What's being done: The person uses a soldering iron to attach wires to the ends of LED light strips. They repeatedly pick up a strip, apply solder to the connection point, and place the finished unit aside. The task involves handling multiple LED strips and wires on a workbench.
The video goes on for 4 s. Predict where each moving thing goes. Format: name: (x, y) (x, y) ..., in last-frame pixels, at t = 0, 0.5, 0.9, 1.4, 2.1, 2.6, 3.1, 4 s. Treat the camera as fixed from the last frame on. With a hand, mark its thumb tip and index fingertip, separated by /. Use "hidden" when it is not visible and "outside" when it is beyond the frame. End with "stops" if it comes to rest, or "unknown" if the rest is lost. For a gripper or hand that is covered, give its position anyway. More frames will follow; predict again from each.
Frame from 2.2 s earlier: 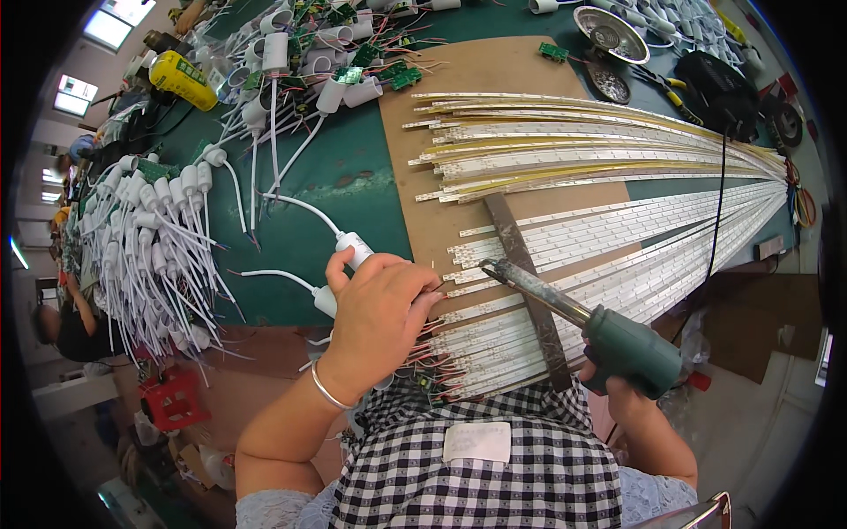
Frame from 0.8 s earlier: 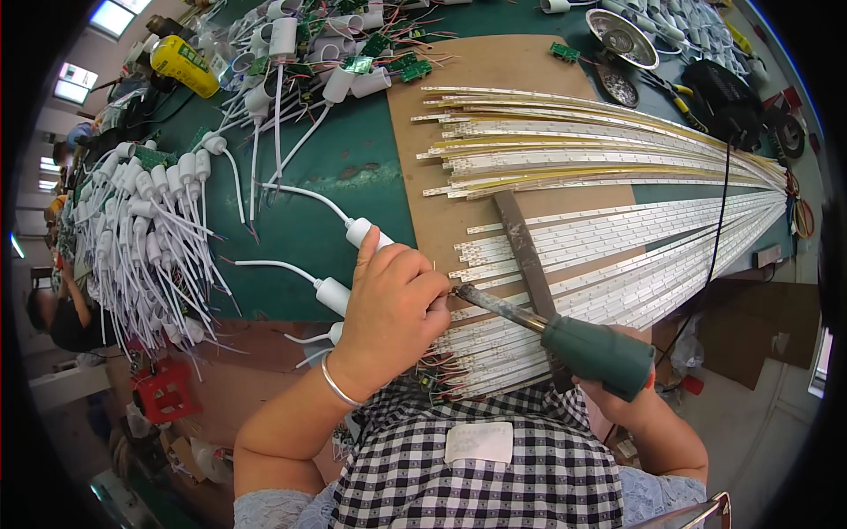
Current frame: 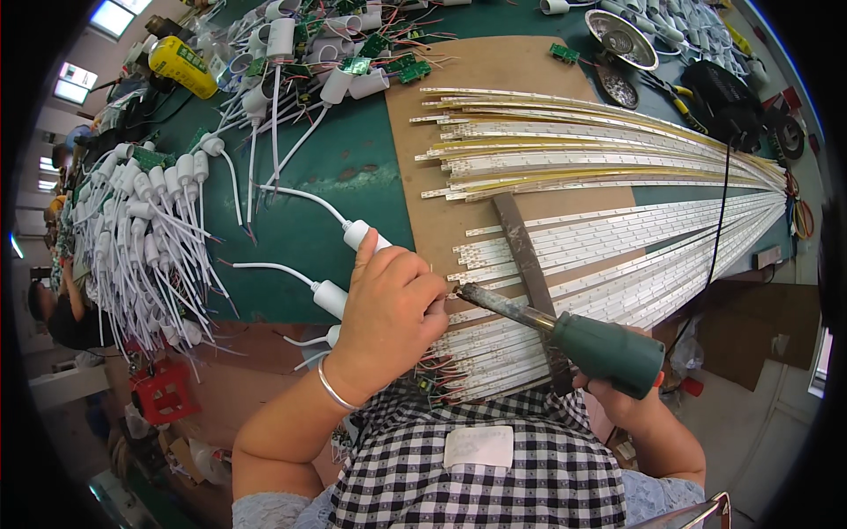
green soldering gun: (590, 344) (582, 345) (651, 284) (581, 229) (574, 249) (561, 268) (553, 277) (556, 274)
white end cap with cable and circuit board: (363, 237) (365, 237) (370, 234) (389, 225) (381, 229) (366, 238) stops
left hand: (433, 302)/(435, 300) (435, 301)/(438, 300) (445, 300)/(443, 291) (454, 285)/(454, 279) (447, 283)/(451, 260) (440, 300)/(438, 293) (429, 300)/(430, 296) (433, 298)/(432, 295)
right hand: (575, 382)/(580, 338) (580, 378)/(576, 346) (644, 324)/(629, 276) (565, 277)/(555, 210) (558, 296)/(553, 232) (533, 323)/(533, 246) (518, 333)/(527, 250) (518, 336)/(529, 253)

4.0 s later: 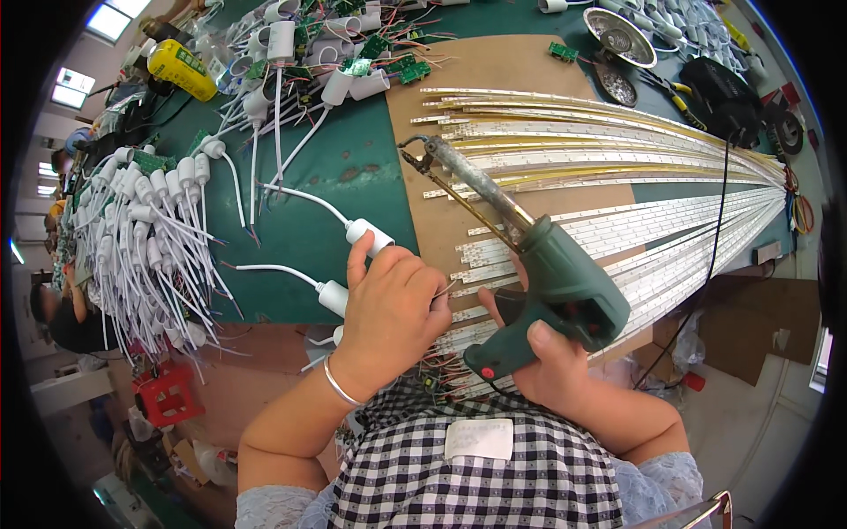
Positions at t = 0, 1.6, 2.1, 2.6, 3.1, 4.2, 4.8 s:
green soldering gun: (559, 271) (581, 362) (647, 330) (561, 255) hidden (553, 264) (595, 384)
right hand: (522, 333)/(531, 250) (558, 402)/(562, 373) (630, 375)/(607, 317) (534, 309)/(534, 235) unknown

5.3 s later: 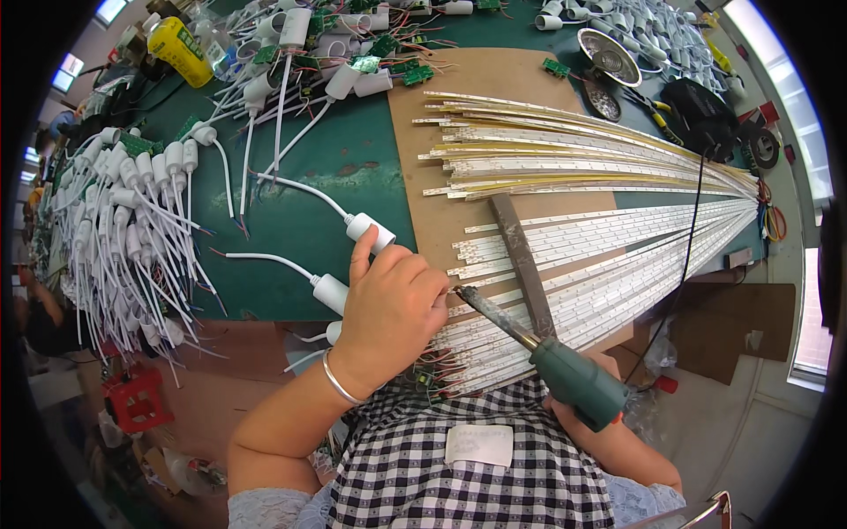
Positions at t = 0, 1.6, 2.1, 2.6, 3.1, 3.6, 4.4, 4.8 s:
green soldering gun: (566, 372) hidden (714, 266) (694, 260) (682, 264) (671, 270) (665, 284) (635, 329)
white end cap with cable and circuit board: (368, 233) (374, 228) (356, 243) (342, 278) stops
white end cap with cable and circuit board: (257, 93) (257, 93) (257, 93) (257, 93) (259, 92) (276, 104) (287, 126) (356, 234)
left hand: (434, 295)/(438, 293) (450, 279)/(445, 279) (383, 235)/(368, 213) (222, 172)/(219, 166) (258, 108)/(245, 85) (272, 163)/(277, 151) (289, 130)/(288, 123) (429, 294)/(432, 289)

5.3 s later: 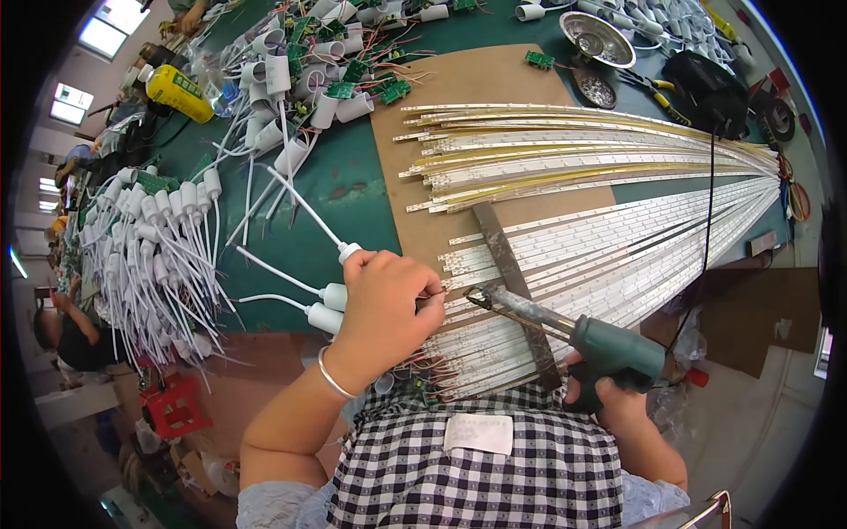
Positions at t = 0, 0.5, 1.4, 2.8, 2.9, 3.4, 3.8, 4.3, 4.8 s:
green soldering gun: (606, 346) (586, 359) (573, 360) (587, 360) (587, 360) (586, 359) (576, 357) (567, 356) (595, 357)
right hand: (597, 382)/(584, 335) (560, 391)/(573, 349) (550, 393)/(570, 353) (561, 391)/(571, 354) (561, 391)/(571, 353) (560, 390)/(571, 352) (550, 395)/(567, 351) (548, 391)/(570, 344) (577, 383)/(589, 347)

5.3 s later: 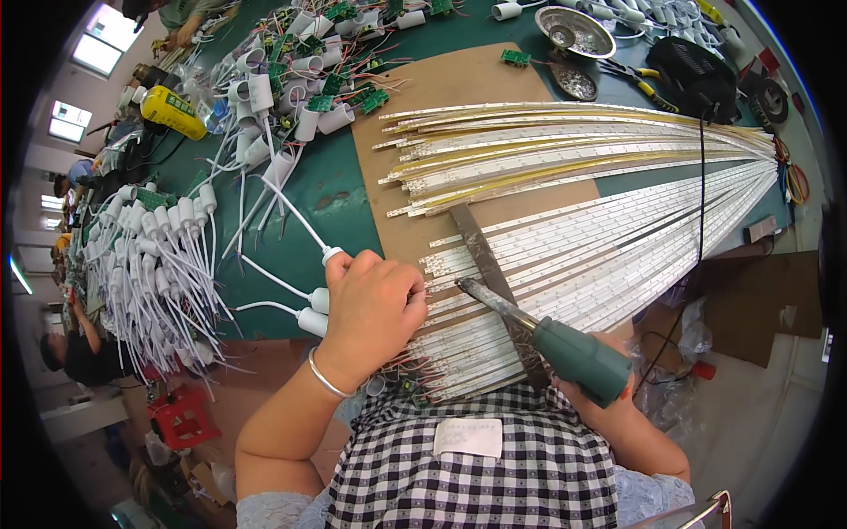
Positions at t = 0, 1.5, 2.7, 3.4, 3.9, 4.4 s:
green soldering gun: (570, 352) (562, 353) (602, 351) (573, 351) (564, 348) (614, 342)
right hand: (549, 391)/(564, 346) (549, 386)/(552, 353) (575, 380)/(602, 337) (553, 388)/(565, 347) (545, 387)/(556, 352) (587, 369)/(600, 329)

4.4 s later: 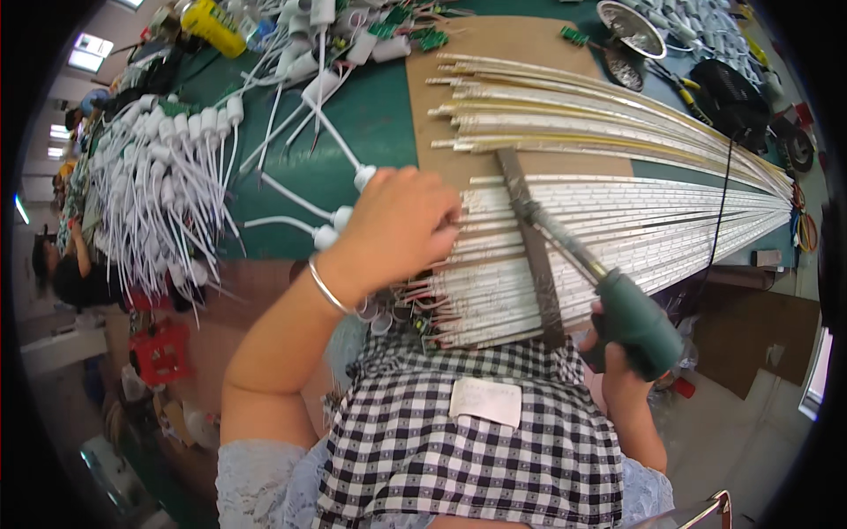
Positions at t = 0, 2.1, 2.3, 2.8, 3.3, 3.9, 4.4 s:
green soldering gun: (630, 315) (647, 296) (641, 288) (638, 290) (630, 294) (595, 312) (573, 304)
white end cap with cable and circuit board: (360, 48) (320, 47) (303, 134) (291, 182) (308, 190) (335, 211) (339, 217)
left hand: (447, 230)/(443, 221) (309, 60)/(319, 20) (292, 154)/(310, 122) (366, 198)/(353, 161) (384, 195)/(381, 187) (417, 235)/(428, 228) (423, 239)/(430, 231)
right hand: (602, 337)/(618, 301) (615, 325)/(620, 289) (611, 318)/(616, 280) (613, 319)/(616, 281) (603, 325)/(610, 286) (565, 349)/(576, 313) (562, 335)/(573, 289)

